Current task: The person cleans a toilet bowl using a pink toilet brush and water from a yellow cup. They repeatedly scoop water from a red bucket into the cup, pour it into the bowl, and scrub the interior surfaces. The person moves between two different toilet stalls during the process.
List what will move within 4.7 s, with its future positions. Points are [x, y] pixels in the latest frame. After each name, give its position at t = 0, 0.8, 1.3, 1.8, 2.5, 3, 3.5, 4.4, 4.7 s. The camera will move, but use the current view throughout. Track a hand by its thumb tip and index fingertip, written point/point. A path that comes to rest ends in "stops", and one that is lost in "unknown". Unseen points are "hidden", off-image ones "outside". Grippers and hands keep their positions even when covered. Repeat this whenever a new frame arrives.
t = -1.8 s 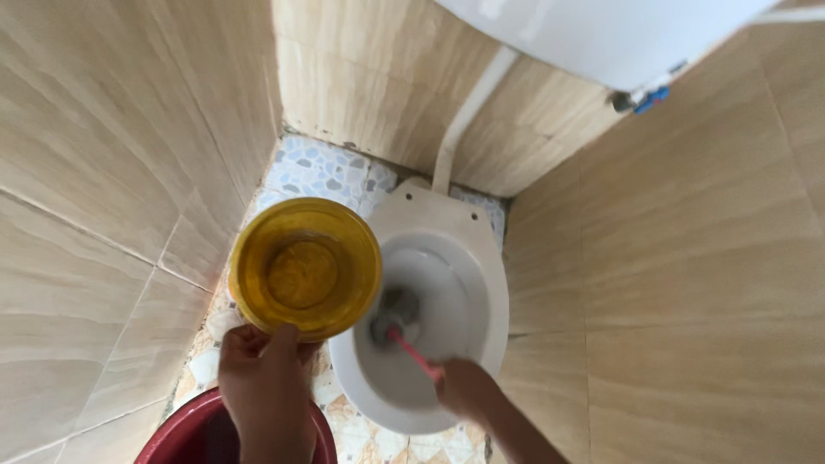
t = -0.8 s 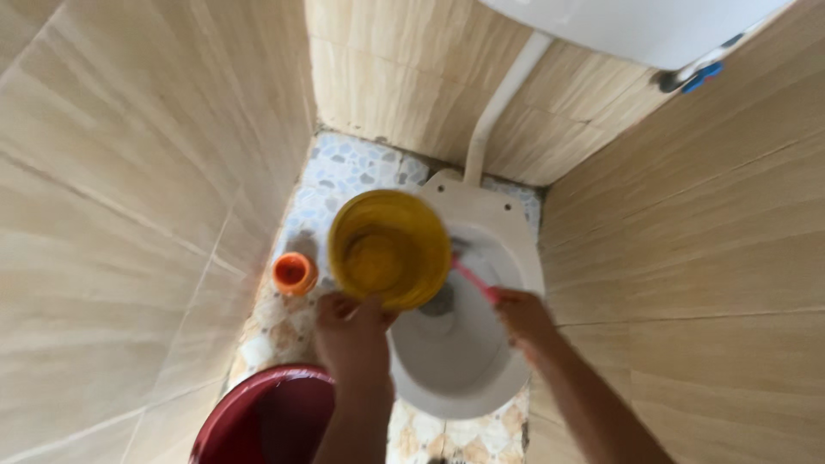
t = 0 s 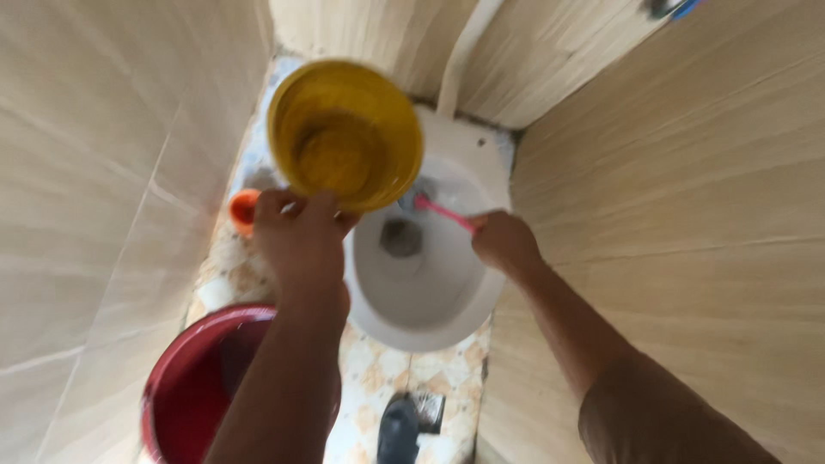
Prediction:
yellow plastic cup: [344, 135] [359, 145] [360, 152] [357, 159] [338, 166] [343, 172] [353, 173] [349, 187] [371, 194]
pink toilet brush: [446, 214] [410, 253] [466, 226] [475, 212] [418, 234] [411, 271] [437, 263] [423, 285] [425, 304]
left hand: [336, 194]/[319, 190] [345, 199]/[326, 195] [348, 208]/[331, 205] [343, 213]/[323, 210] [324, 220]/[304, 219] [329, 226]/[313, 222] [338, 224]/[322, 220] [335, 240]/[319, 233] [353, 250]/[334, 243]
right hand: [486, 240]/[477, 237] [442, 271]/[430, 262] [509, 254]/[488, 236] [513, 230]/[494, 217] [438, 254]/[432, 246] [438, 301]/[424, 286] [459, 288]/[458, 289] [452, 316]/[444, 309] [462, 344]/[438, 323]

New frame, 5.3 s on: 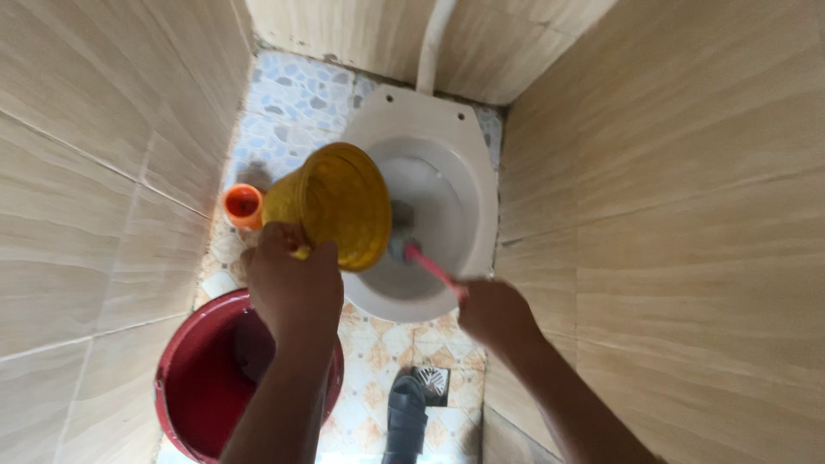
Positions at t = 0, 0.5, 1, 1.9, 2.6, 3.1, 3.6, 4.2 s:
yellow plastic cup: [331, 206] [353, 163] [309, 201] [342, 168] [423, 179] [409, 177] [406, 228] [341, 201]
pink toilet brush: [434, 269] [428, 208] [399, 275] [422, 192] [464, 258] [475, 260] [455, 284] [401, 260]
left hand: [324, 250]/[302, 239] [356, 199]/[337, 190] [316, 246]/[294, 233] [354, 192]/[338, 193] [435, 207]/[418, 211] [426, 213]/[415, 202] [416, 257]/[410, 251] [344, 233]/[332, 226]
right hand: [468, 305]/[455, 283] [448, 232]/[433, 210] [433, 301]/[412, 285] [448, 217]/[434, 202] [501, 279]/[480, 266] [512, 285]/[493, 269] [491, 308]/[470, 291] [425, 277]/[405, 269]

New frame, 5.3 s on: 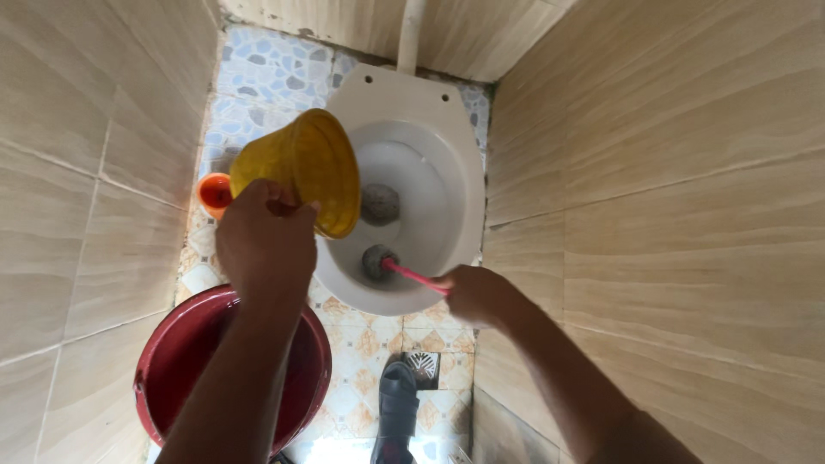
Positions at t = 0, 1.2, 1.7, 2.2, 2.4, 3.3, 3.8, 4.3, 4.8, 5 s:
yellow plastic cup: [299, 171] [267, 174] [282, 149] [317, 119] [330, 105] [338, 96] [342, 92] [356, 112] [287, 110] [263, 128]
pink toilet brush: [412, 276] [363, 213] [408, 158] [428, 138] [436, 132] [464, 109] [487, 131] [482, 185] [391, 283] [437, 313]
left hand: [314, 208]/[289, 204] [275, 215]/[252, 215] [292, 194]/[269, 189] [326, 163]/[301, 163] [341, 148]/[314, 149] [347, 141]/[321, 141] [350, 142]/[325, 147] [357, 152]/[336, 153] [291, 170]/[274, 172] [263, 190]/[251, 192]
right hand: [455, 307]/[425, 289] [397, 259]/[380, 226] [443, 216]/[432, 188] [459, 191]/[449, 163] [463, 187]/[453, 160] [483, 161]/[477, 134] [497, 187]/[496, 173] [505, 252]/[499, 218] [446, 351]/[434, 322] [472, 364]/[451, 333]

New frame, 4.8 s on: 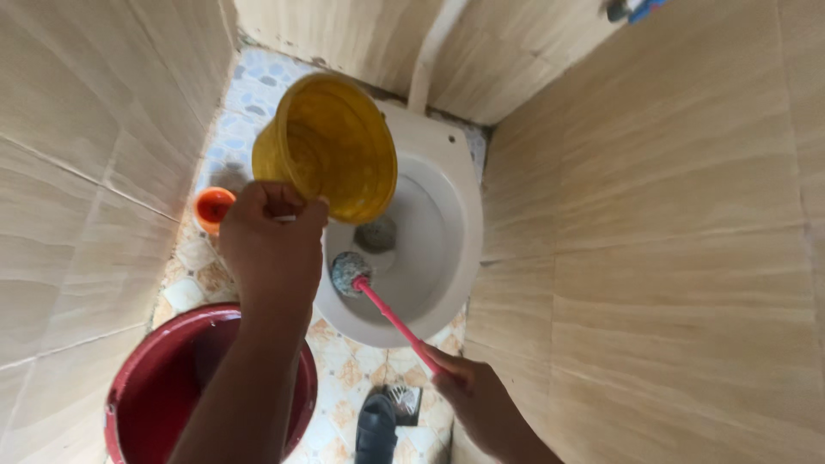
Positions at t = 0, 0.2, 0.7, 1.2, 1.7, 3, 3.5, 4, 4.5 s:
yellow plastic cup: [326, 147] [300, 161] [222, 173] [162, 194] [160, 201] [159, 204] [158, 196] [167, 174] [229, 164]
pink toilet brush: [392, 317] [434, 351] [326, 215] [309, 207] [316, 178] [309, 287] [324, 232] [340, 188] [350, 192]
left hand: [322, 202]/[305, 202] [292, 218]/[279, 218] [225, 229]/[207, 229] [175, 260]/[158, 263] [176, 266]/[159, 270] [173, 279]/[147, 281] [169, 268]/[145, 271] [177, 246]/[158, 254] [252, 203]/[239, 192]
right hand: [442, 391]/[431, 360] [467, 406]/[447, 372] [364, 242]/[339, 223] [357, 220]/[343, 212] [344, 212]/[349, 209] [366, 316]/[367, 305] [384, 254]/[371, 247] [386, 220]/[384, 222] [397, 223]/[382, 207]

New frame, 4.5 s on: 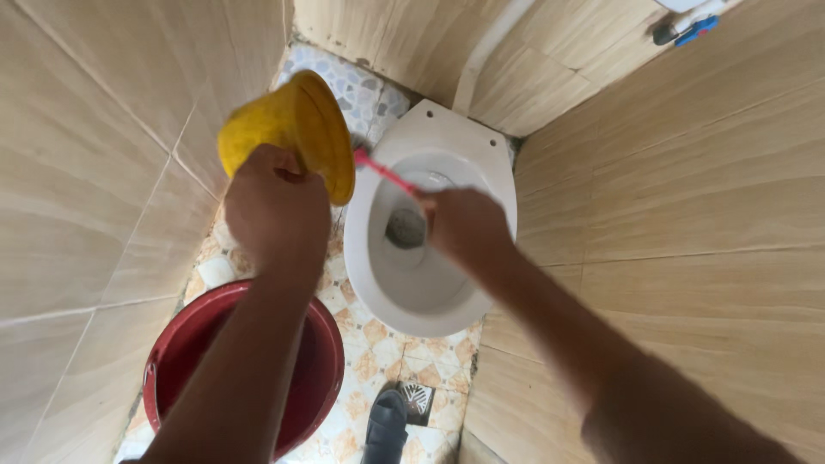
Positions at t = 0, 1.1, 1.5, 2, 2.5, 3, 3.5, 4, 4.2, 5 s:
yellow plastic cup: [290, 135] [313, 172] [324, 185] [364, 215] [503, 183] [543, 165] [541, 129] [541, 126] [545, 123] [529, 146]
pink toilet brush: [391, 177] [400, 204] [397, 295] [426, 354] [528, 257] [540, 253] [531, 231] [507, 224] [510, 256] [521, 237]
left hand: [306, 175]/[296, 164] [333, 217]/[316, 213] [339, 230]/[326, 218] [368, 260]/[350, 253] [492, 221]/[478, 211] [533, 199]/[520, 189] [530, 159]/[514, 157] [525, 160]/[508, 156] [529, 159]/[516, 154] [517, 182]/[503, 179]
right hand: [433, 209]/[419, 195] [443, 245]/[435, 242] [444, 331]/[427, 308] [483, 400]/[468, 380] [539, 295]/[531, 278] [549, 292]/[544, 270] [551, 277]/[543, 261] [526, 258]/[516, 245] [538, 288]/[527, 279] [558, 278]/[546, 273]

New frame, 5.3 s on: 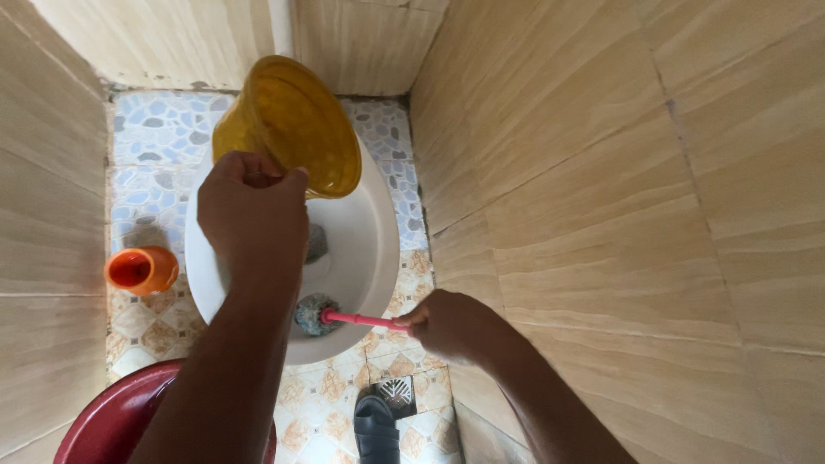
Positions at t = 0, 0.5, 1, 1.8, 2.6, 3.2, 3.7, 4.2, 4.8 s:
yellow plastic cup: [289, 128] [295, 139] [283, 154] [283, 146] [265, 135] [296, 139] [313, 169] [257, 201] [226, 200]
pink toilet brush: [361, 320] [395, 307] [410, 247] [382, 147] [384, 196] [385, 196] [398, 238] [382, 228] [333, 211]
left hand: [303, 175]/[283, 177] [307, 188]/[286, 191] [293, 196]/[274, 198] [295, 195]/[273, 198] [292, 176]/[268, 179] [338, 182]/[330, 167] [341, 214]/[326, 204] [289, 244]/[275, 241] [263, 265]/[258, 261]
right hand: [423, 325]/[411, 326] [442, 329]/[428, 326] [457, 260]/[462, 268] [430, 178]/[413, 168] [437, 214]/[414, 207] [427, 216]/[409, 205] [445, 252]/[441, 255] [418, 251]/[424, 249] [356, 233]/[346, 223]

